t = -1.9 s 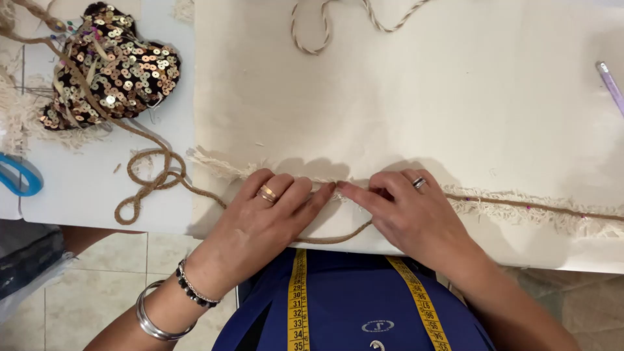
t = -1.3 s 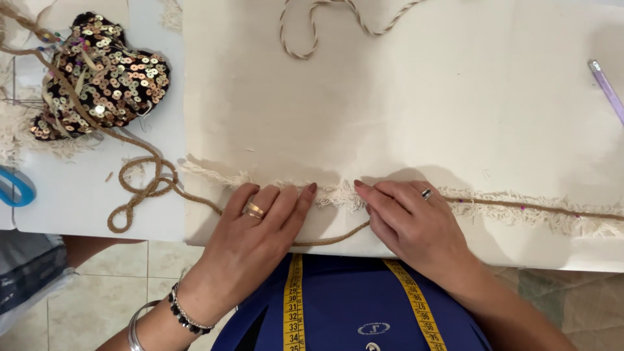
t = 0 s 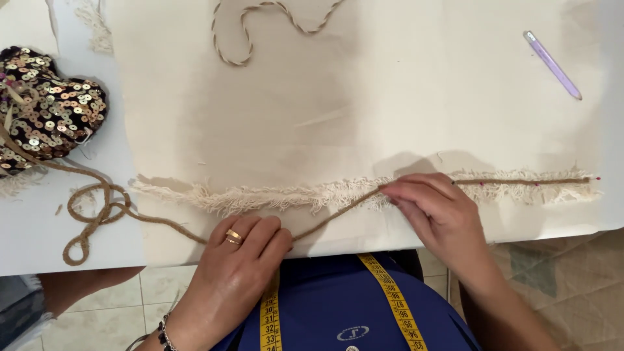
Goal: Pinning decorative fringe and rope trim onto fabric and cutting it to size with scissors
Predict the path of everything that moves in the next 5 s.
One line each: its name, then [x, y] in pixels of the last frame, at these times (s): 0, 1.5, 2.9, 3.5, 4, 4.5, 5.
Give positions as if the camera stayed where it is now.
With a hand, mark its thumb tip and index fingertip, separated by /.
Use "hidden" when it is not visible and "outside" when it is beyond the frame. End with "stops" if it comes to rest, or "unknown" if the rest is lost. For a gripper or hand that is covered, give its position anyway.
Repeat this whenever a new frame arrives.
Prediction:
cream fringe trim strip: [351, 192] [364, 199] [412, 191] [420, 187] [415, 186] [401, 194] [403, 192]
brown jute rope: [336, 214] [340, 192] [315, 193] [324, 189] stops
sewing pin: hidden hidden [435, 187] [471, 194] [463, 215] [411, 188] [425, 187]
left hand: [276, 239]/[285, 241] [245, 188]/[248, 191] [386, 194]/[398, 183] [395, 192]/[399, 185] [390, 193]/[392, 188] [388, 196]/[390, 189] [379, 199]/[390, 185]
right hand: [392, 202]/[385, 188] [418, 193]/[405, 192] [446, 192]/[449, 183] [478, 200]/[483, 193] [481, 230]/[477, 219] [424, 193]/[420, 186] [436, 193]/[431, 185]

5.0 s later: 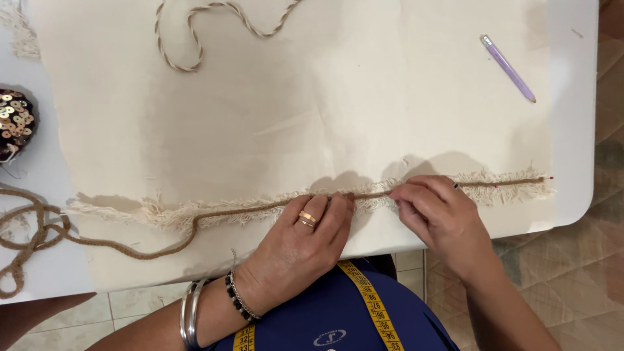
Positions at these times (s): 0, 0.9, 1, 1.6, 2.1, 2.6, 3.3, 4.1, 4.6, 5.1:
cream fringe trim strip: [364, 203] [367, 202] [368, 203] [363, 203] [363, 203] [362, 203] [358, 206] [353, 208] [354, 207] [340, 205]
brown jute rope: [281, 203] [280, 203] [280, 203] [280, 203] [280, 203] [281, 203] [283, 203] [297, 200] [303, 198] [336, 197]
sewing pin: [388, 194] [396, 191] [392, 193] [374, 197] [372, 196] [365, 195] hidden hidden hidden hidden
left hand: [340, 211]/[350, 195] [340, 207]/[352, 190] [339, 213]/[357, 192] [338, 210]/[350, 193] [334, 211]/[349, 192] [335, 214]/[349, 192] [330, 214]/[341, 197] [325, 220]/[334, 204] [324, 222]/[336, 204] [310, 210]/[318, 201]
right hand: [399, 199]/[394, 192] [411, 199]/[403, 194] [405, 197]/[400, 193] [386, 200]/[380, 195] [387, 199]/[380, 194] [376, 201]/[371, 195] [380, 197]/[368, 192] [366, 200]/[363, 191] [369, 199]/[366, 195] [371, 202]/[366, 189]

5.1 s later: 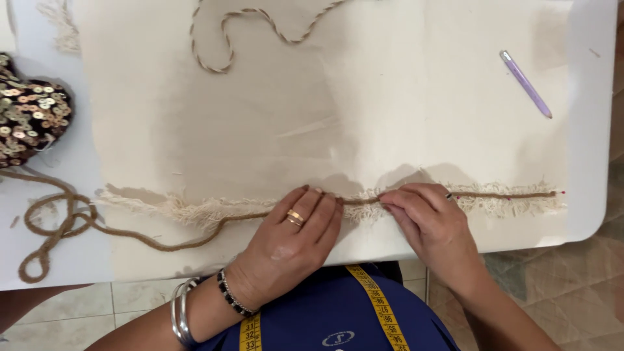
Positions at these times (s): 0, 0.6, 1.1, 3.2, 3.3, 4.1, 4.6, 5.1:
cream fringe trim strip: [355, 210] [318, 208] [313, 213] [298, 231] [298, 231] [298, 231] [392, 225] [385, 227]
brown jute rope: [351, 202] [314, 193] [306, 207] [296, 220] [296, 220] [296, 220] [392, 215] [438, 208]
striped twisted cord: [237, 14] [237, 14] [237, 14] [237, 14] [237, 14] outside outside outside
left hand: [332, 213]/[339, 204] [253, 216]/[271, 197] [237, 205]/[235, 207] [45, 195]/[31, 197] [68, 171]/[49, 167] unknown
right hand: [388, 208]/[384, 195] [355, 210]/[351, 198] [366, 204]/[347, 203] [525, 164]/[537, 148] [506, 144]/[513, 116] [529, 23]/[541, 6] [509, 227]/[509, 213] [559, 216]/[561, 210]

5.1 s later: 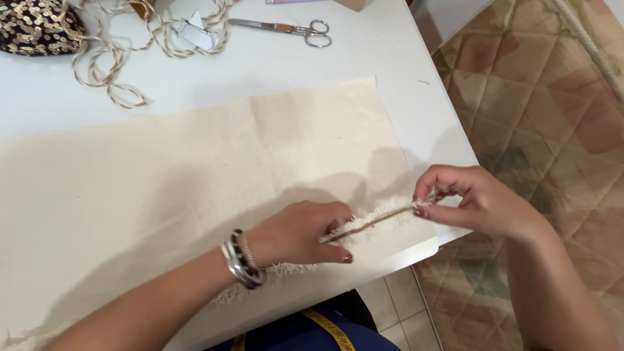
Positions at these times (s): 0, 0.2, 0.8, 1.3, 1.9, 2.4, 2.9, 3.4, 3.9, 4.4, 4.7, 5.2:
cream fringe trim strip: [288, 267] [300, 243] [237, 181] [240, 170] [241, 170] [241, 187] [239, 170] [237, 165] [238, 167] [233, 167] [217, 169] [216, 171]
brown jute rope: [336, 236] [300, 236] [238, 172] [241, 163] [242, 163] [241, 180] [239, 163] [237, 157] [237, 159] [232, 160] [217, 161] [216, 163]
left hand: [349, 260]/[345, 230] [301, 270]/[289, 266] [206, 177]/[200, 194] [207, 171]/[198, 182] [208, 173]/[203, 183] [208, 186]/[204, 193] [204, 171]/[202, 174] [201, 165]/[197, 173] [202, 170]/[198, 177] [200, 169]/[189, 161] [339, 193]/[335, 146] [376, 191]/[358, 138]
right hand: [418, 213]/[417, 208] [415, 179]/[412, 172] [386, 134]/[385, 132] [382, 127]/[384, 122] [389, 129]/[386, 123] [397, 134]/[394, 127] [391, 126]/[391, 119] [389, 122]/[390, 115] [388, 123]/[390, 115] [398, 119]/[396, 112] [391, 119]/[389, 113] [382, 122]/[388, 117]

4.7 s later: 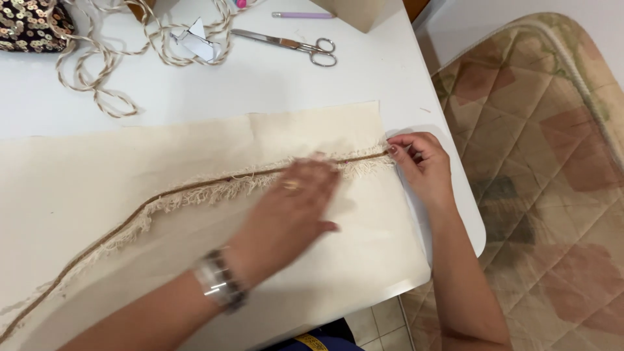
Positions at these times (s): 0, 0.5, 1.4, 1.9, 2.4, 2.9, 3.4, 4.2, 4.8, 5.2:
cream fringe trim strip: [210, 193] [208, 193] [259, 183] [239, 192] [236, 227] [233, 196] [231, 197] [228, 197] [213, 205] [208, 206]
brown jute rope: [210, 182] [208, 182] [259, 174] [238, 188] [235, 220] [232, 187] [231, 187] [227, 187] [211, 198] [205, 196]
left hand: [337, 226]/[336, 177] [373, 223]/[358, 165] [241, 183]/[216, 181] [206, 211]/[195, 210] [201, 235]/[196, 234] [196, 198]/[192, 198] [196, 196]/[188, 204] [196, 194]/[186, 204] [180, 210]/[170, 213] [179, 205]/[168, 206]
right hand: [392, 147]/[391, 141] [382, 148]/[389, 144] [385, 155]/[390, 150] [402, 163]/[399, 160] [405, 177]/[398, 175] [397, 159]/[395, 155] [393, 157]/[391, 154] [392, 159]/[391, 155] [392, 161]/[391, 153] [385, 157]/[388, 139]

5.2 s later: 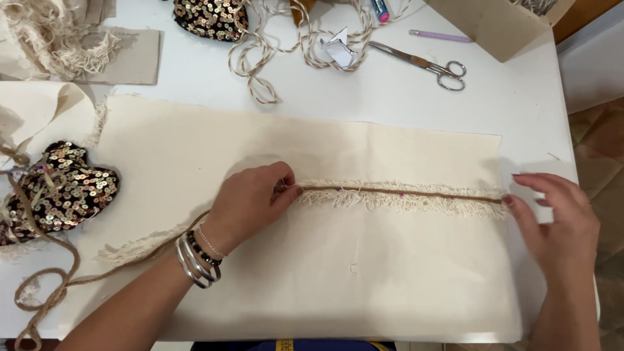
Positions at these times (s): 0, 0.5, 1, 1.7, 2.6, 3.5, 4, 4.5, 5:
cream fringe trim strip: [317, 197] [311, 193] [306, 192] [308, 194] [275, 200] [273, 199] [278, 199] [276, 199] [276, 194]
brown jute rope: [317, 188] [311, 184] [306, 183] [308, 184] [269, 191] [266, 189] [273, 188] [274, 188] [273, 183]
left hand: [294, 190]/[285, 188] [293, 184]/[287, 183] [290, 182]/[284, 183] [289, 183]/[284, 185] [214, 233]/[211, 214] [76, 193]/[68, 183] [27, 211]/[28, 206] [107, 198]/[106, 185] [84, 186]/[99, 178]
right hand: [505, 197]/[515, 179] [330, 244]/[330, 189] [327, 245]/[329, 188] [324, 240]/[325, 188] [284, 245]/[293, 177] [288, 243]/[287, 177] stops

